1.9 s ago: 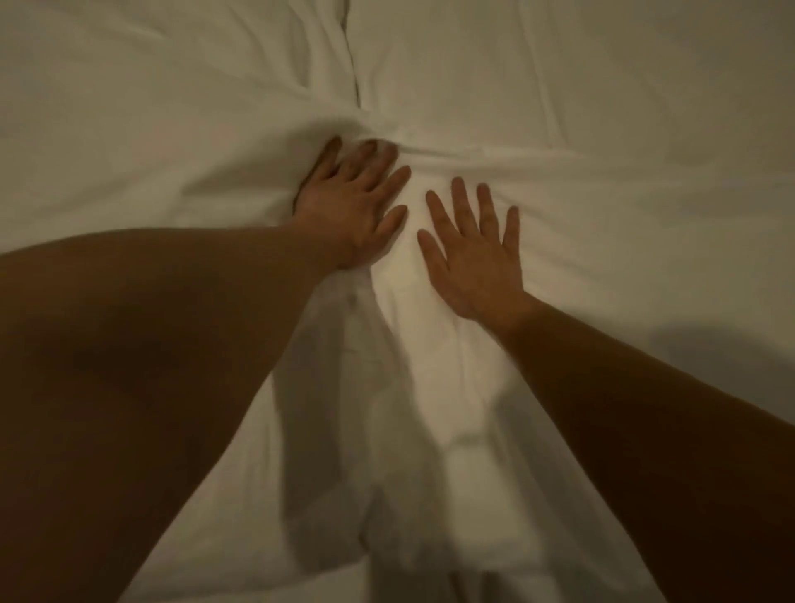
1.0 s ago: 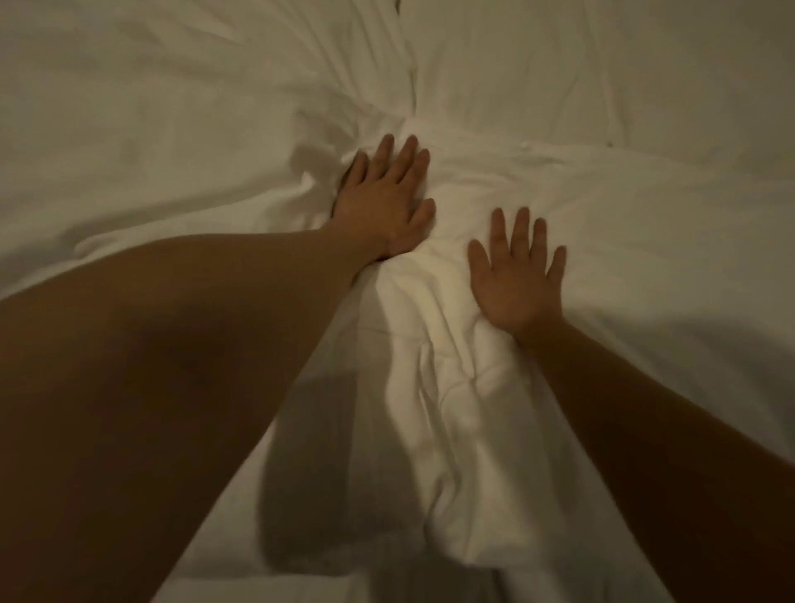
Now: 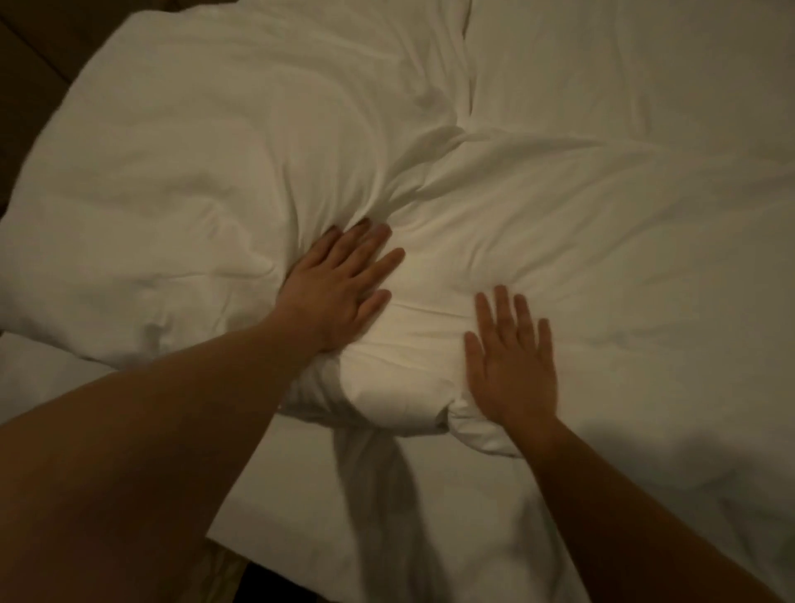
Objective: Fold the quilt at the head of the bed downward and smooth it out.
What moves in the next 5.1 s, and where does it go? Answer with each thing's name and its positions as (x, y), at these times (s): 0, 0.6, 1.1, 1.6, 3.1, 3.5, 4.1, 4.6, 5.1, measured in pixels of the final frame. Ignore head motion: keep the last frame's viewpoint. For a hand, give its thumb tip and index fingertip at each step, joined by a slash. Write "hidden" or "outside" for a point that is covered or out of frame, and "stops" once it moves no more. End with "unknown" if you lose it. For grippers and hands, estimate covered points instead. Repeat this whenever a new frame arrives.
white quilt: (484, 230) (448, 216) (428, 177) (398, 140) (286, 164) (249, 193) (214, 205) (132, 179) (199, 180)
left hand: (380, 290)/(390, 246) (300, 250)/(307, 202) (317, 147)/(328, 109) (277, 113)/(280, 80) (138, 152)/(137, 130) (92, 203)/(63, 193) (82, 225)/(112, 268) outside/(6, 207) (37, 207)/(20, 236)
right hand: (474, 338)/(489, 298) (390, 323)/(415, 279) (316, 165)/(334, 127) (350, 133)/(384, 114) (191, 166)/(220, 137) (100, 264)/(138, 218) (109, 270)/(145, 225) (17, 234)/(54, 183) (45, 241)/(86, 201)

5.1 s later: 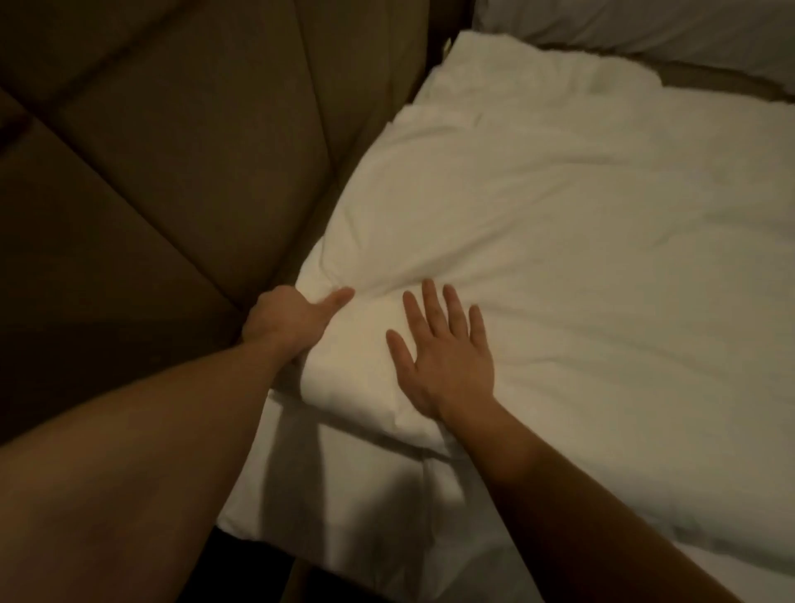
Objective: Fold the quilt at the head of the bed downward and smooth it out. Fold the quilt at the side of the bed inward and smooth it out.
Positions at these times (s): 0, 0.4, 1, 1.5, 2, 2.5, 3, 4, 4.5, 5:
white quilt: (584, 286) (633, 289) (713, 311) outside outside outside outside (520, 189) (517, 194) (531, 185)
left hand: (350, 287)/(298, 310) (517, 269)/(521, 231) (540, 376)/(536, 327) unknown
right hand: (393, 331)/(413, 287) (511, 303)/(522, 262) (617, 418)/(636, 369) unknown

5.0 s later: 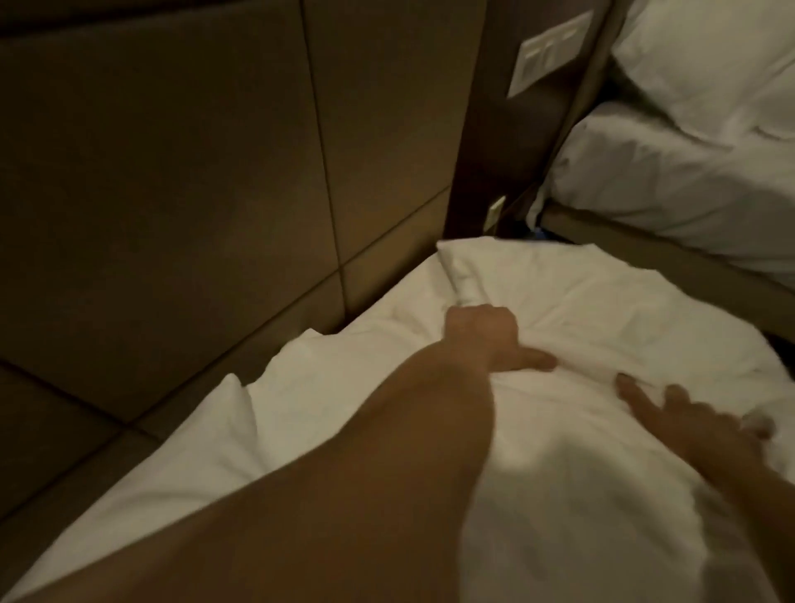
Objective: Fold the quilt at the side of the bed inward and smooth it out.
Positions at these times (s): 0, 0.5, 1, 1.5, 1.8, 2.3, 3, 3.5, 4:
white quilt: (559, 410) outside outside outside outside outside outside outside outside
left hand: (560, 360)/(505, 335) outside/(571, 317) unknown
right hand: (622, 394)/(657, 384) outside unknown

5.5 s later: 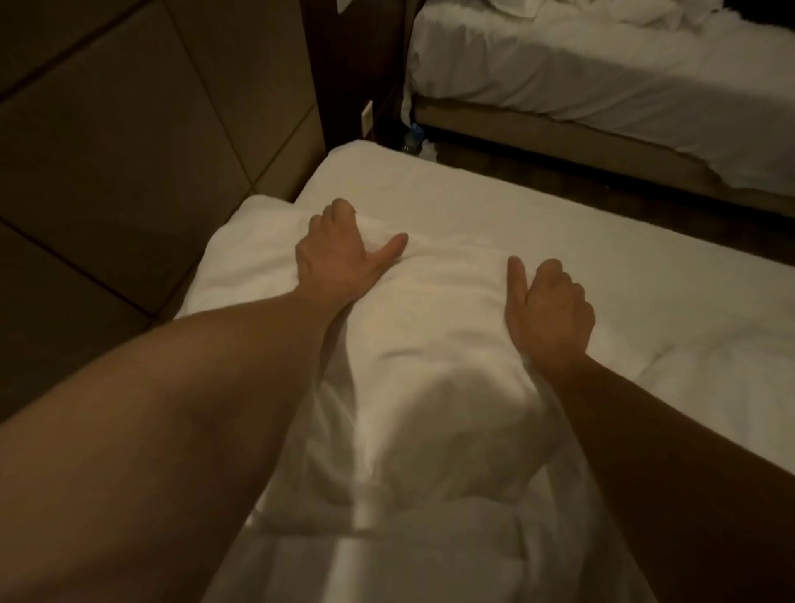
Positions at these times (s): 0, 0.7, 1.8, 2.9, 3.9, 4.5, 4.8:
white quilt: (484, 398) (508, 440) (450, 596) (399, 518) (634, 456) (554, 473) (687, 527)
left hand: (399, 239)/(349, 228) (374, 372)/(360, 315) (199, 602)/(96, 588) (150, 494)/(65, 484) (731, 465)/(651, 450) (657, 496)/(609, 507) (789, 589)/outside
right hand: (515, 264)/(536, 287) (378, 414)/(395, 356) outside outside/(340, 587) (744, 469)/(722, 416) (687, 448)/(690, 448) outside

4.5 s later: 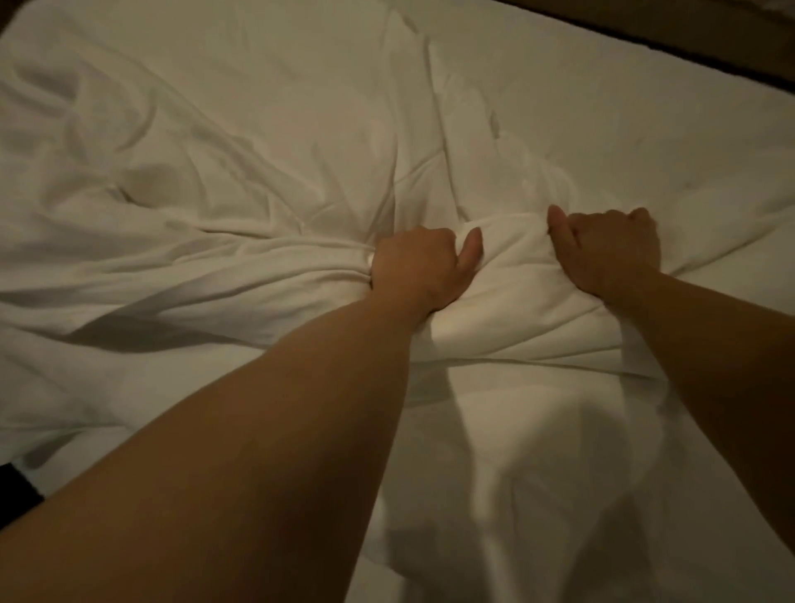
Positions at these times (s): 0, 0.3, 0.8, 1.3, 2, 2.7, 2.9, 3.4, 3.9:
white quilt: (397, 224) (468, 225) (483, 412) (491, 426) (784, 422) (757, 399) (767, 408) outside outside
left hand: (478, 232)/(443, 258) (533, 260)/(480, 290) (504, 529)/(428, 494) (460, 490)/(423, 462) outside outside outside outside outside
right hand: (550, 216)/(573, 242) (647, 251)/(672, 294) (642, 590)/outside (569, 530)/(597, 545) outside outside outside outside outside

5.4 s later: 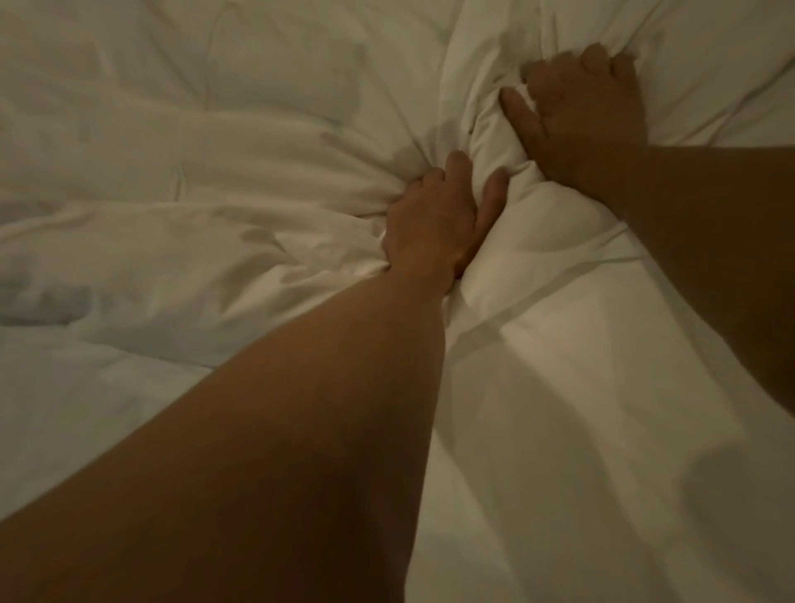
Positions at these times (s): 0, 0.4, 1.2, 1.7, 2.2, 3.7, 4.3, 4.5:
white quilt: (360, 174) (327, 160) (545, 426) (485, 382) (557, 464) outside outside outside
left hand: (503, 172)/(464, 181) (577, 211)/(515, 260) (689, 576)/(605, 517) (742, 509)/(649, 462) (768, 590)/(717, 505) outside outside outside
right hand: (514, 94)/(542, 72) (631, 170)/(650, 189) outside (685, 410)/(676, 311) outside outside outside outside

